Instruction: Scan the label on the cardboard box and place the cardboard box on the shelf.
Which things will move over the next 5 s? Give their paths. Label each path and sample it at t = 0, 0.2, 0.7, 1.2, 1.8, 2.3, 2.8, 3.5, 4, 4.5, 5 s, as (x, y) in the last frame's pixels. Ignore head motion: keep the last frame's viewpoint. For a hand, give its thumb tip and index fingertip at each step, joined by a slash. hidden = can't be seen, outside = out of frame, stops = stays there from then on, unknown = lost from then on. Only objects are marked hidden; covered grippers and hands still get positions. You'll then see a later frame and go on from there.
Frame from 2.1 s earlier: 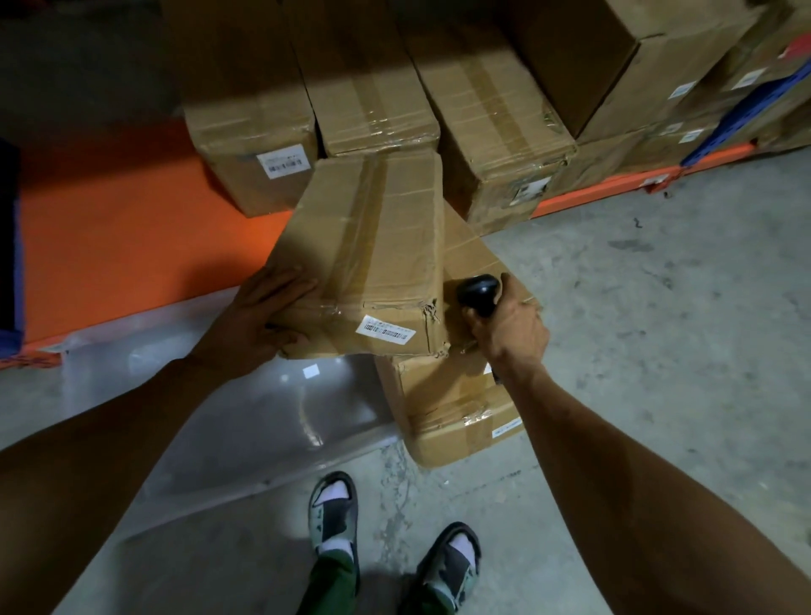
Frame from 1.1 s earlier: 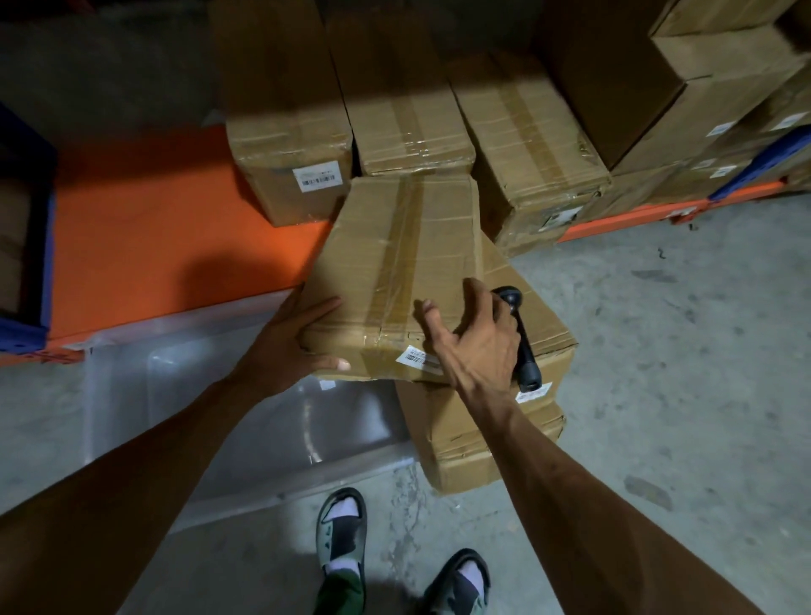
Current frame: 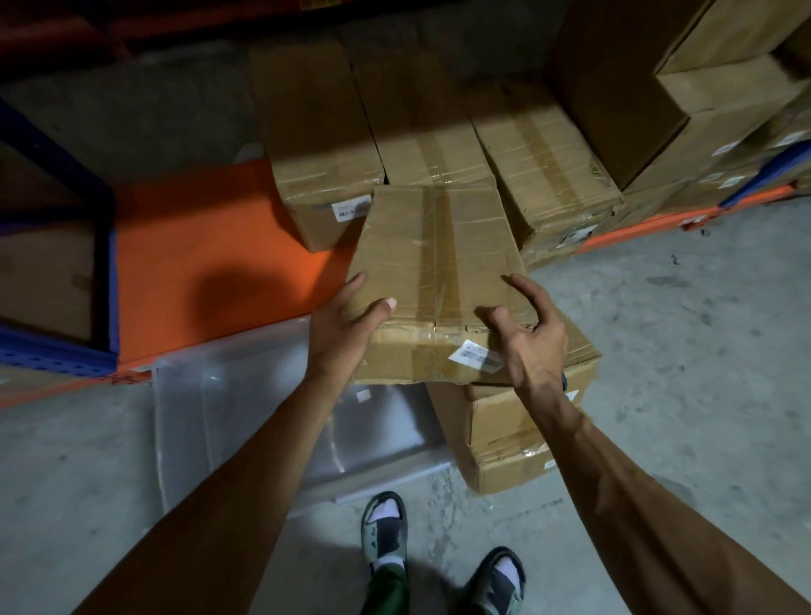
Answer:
flat taped cardboard box: (437, 285) (442, 247) outside hidden hidden hidden outside outside hidden hidden hidden
left hand: (393, 299)/(368, 273) (385, 267)/(354, 230) unknown
right hand: (486, 310)/(505, 277) (511, 287)/(535, 243) unknown

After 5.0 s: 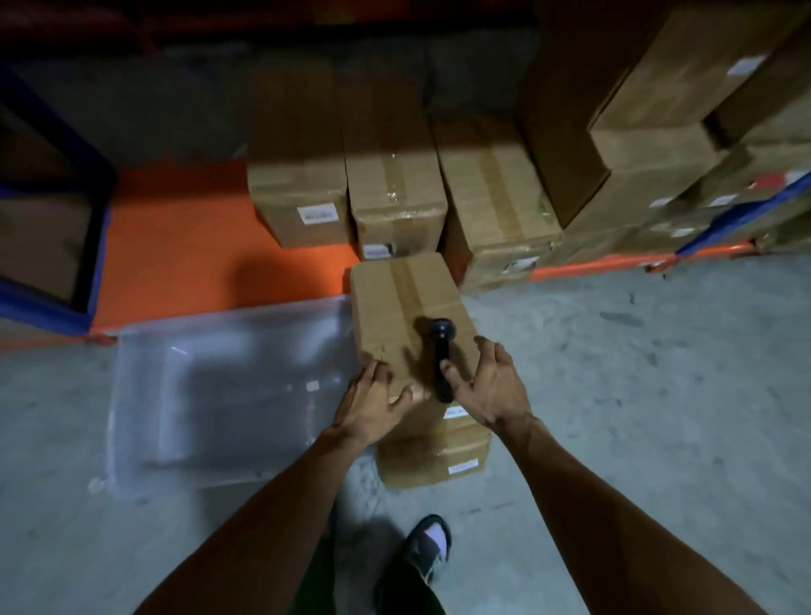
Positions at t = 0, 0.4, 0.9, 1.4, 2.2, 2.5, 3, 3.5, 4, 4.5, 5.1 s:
taped cardboard box with handwriting: (412, 340) (412, 340) (412, 345) (420, 356) (423, 358) (421, 356) (376, 368) (368, 373) (370, 371) (364, 367) (359, 361)
black handheld barcode scanner: (442, 355) (441, 351) (498, 410) (487, 456) (479, 456) (478, 453) (464, 441) (447, 424) (433, 422) (448, 447) (448, 447)
left hand: (411, 386)/(393, 370) (414, 393)/(398, 368) (420, 404)/(412, 367) (419, 409)/(416, 375) (422, 419)/(415, 373) (419, 414)/(413, 372) (334, 418)/(335, 377) (326, 425)/(330, 380) (327, 427)/(331, 381) (335, 394)/(325, 367) (330, 385)/(316, 352)
right hand: (445, 364)/(478, 342) (420, 352)/(459, 323) (485, 416)/(514, 391) (473, 444)/(497, 432) (460, 451)/(490, 433) (457, 461)/(485, 434) (451, 448)/(476, 423) (438, 432)/(463, 409) (413, 415)/(446, 391) (384, 387)/(419, 364) (368, 393)/(409, 357)

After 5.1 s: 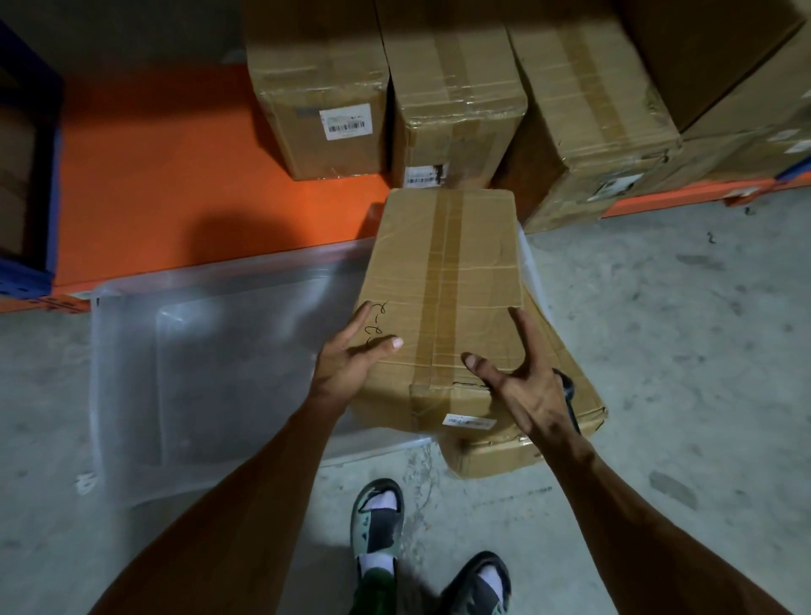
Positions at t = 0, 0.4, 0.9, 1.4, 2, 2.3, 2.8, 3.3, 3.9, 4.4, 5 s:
taped cardboard box with handwriting: (444, 311) (443, 316) (694, 421) hidden hidden hidden hidden hidden hidden hidden hidden
left hand: (403, 346)/(373, 302) (399, 344)/(362, 297) (524, 516)/(357, 275) unknown
right hand: (469, 356)/(519, 303) (491, 364)/(528, 306) outside unknown

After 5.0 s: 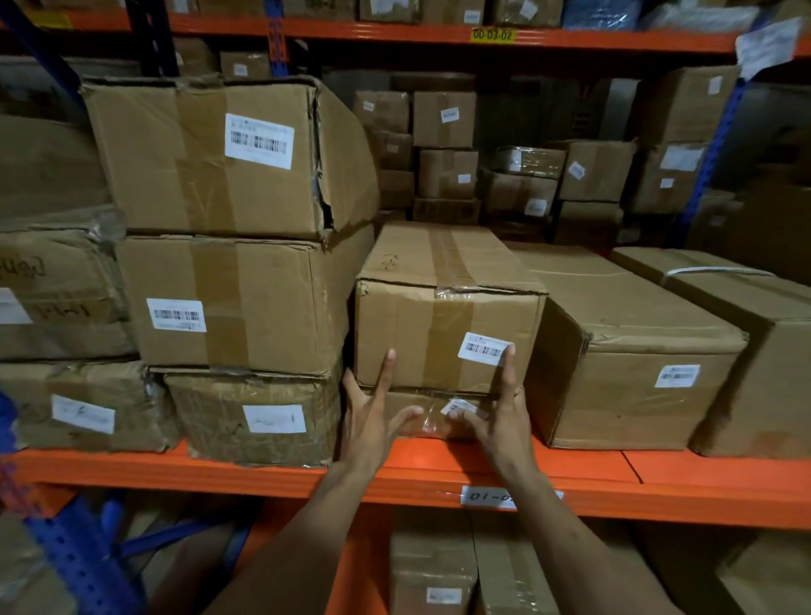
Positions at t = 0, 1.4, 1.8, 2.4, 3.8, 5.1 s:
flat taped cardboard box: (433, 416) (422, 449) (426, 447) (426, 447) hidden hidden
taped cardboard box with handwriting: (446, 314) (442, 330) (438, 324) (438, 334) hidden hidden
left hand: (422, 406)/(387, 350) (395, 433)/(366, 373) (421, 350)/(391, 285) (435, 479)/(412, 427) outside outside
right hand: (452, 412)/(509, 347) (457, 452)/(516, 373) (466, 357)/(495, 293) (539, 495)/(561, 443) outside outside

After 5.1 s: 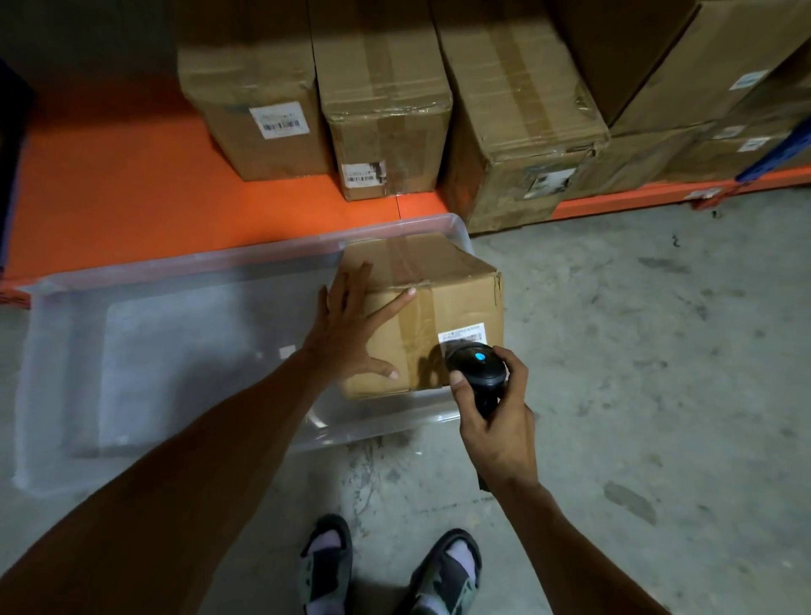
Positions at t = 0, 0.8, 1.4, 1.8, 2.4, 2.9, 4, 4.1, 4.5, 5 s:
taped cardboard box with dented corners: (421, 314) (418, 329) (423, 360) (400, 354) (380, 342) (388, 335) (381, 331) (378, 340) (393, 377) (397, 392)
black handheld barcode scanner: (480, 380) (480, 391) (489, 464) (436, 549) (391, 414) (404, 381) (399, 389) stops
left hand: (395, 380)/(403, 288) (398, 378)/(408, 290) (412, 396)/(413, 331) (395, 299)/(410, 259) (387, 273)/(407, 248) (389, 275)/(411, 242) (389, 287)/(409, 259) (389, 303)/(403, 272) (368, 274)/(333, 229) (361, 281)/(365, 275)
right hand: (453, 377)/(490, 346) (463, 378)/(497, 350) (461, 395)/(492, 368) (437, 421)/(463, 390) (397, 354)/(413, 332) (396, 336)/(415, 327) (438, 207)/(483, 174) (422, 218)/(472, 176) (432, 281)/(475, 228) (444, 260)/(465, 279)

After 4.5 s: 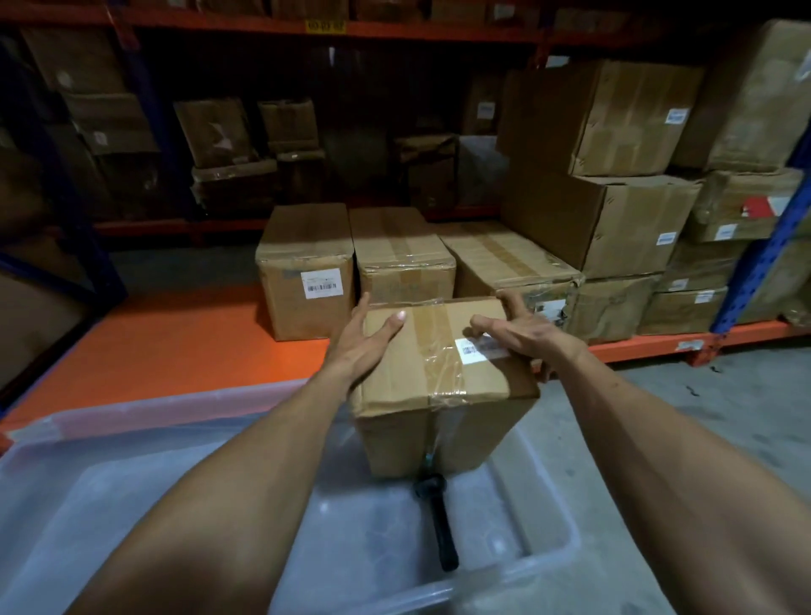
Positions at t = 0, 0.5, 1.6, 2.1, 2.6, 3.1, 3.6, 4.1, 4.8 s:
taped cardboard box with dented corners: (437, 387) (445, 399) outside hidden hidden hidden outside outside outside
left hand: (404, 310)/(371, 294) (399, 314)/(398, 332) outside unknown
right hand: (463, 319)/(493, 294) (472, 299)/(494, 341) outside unknown

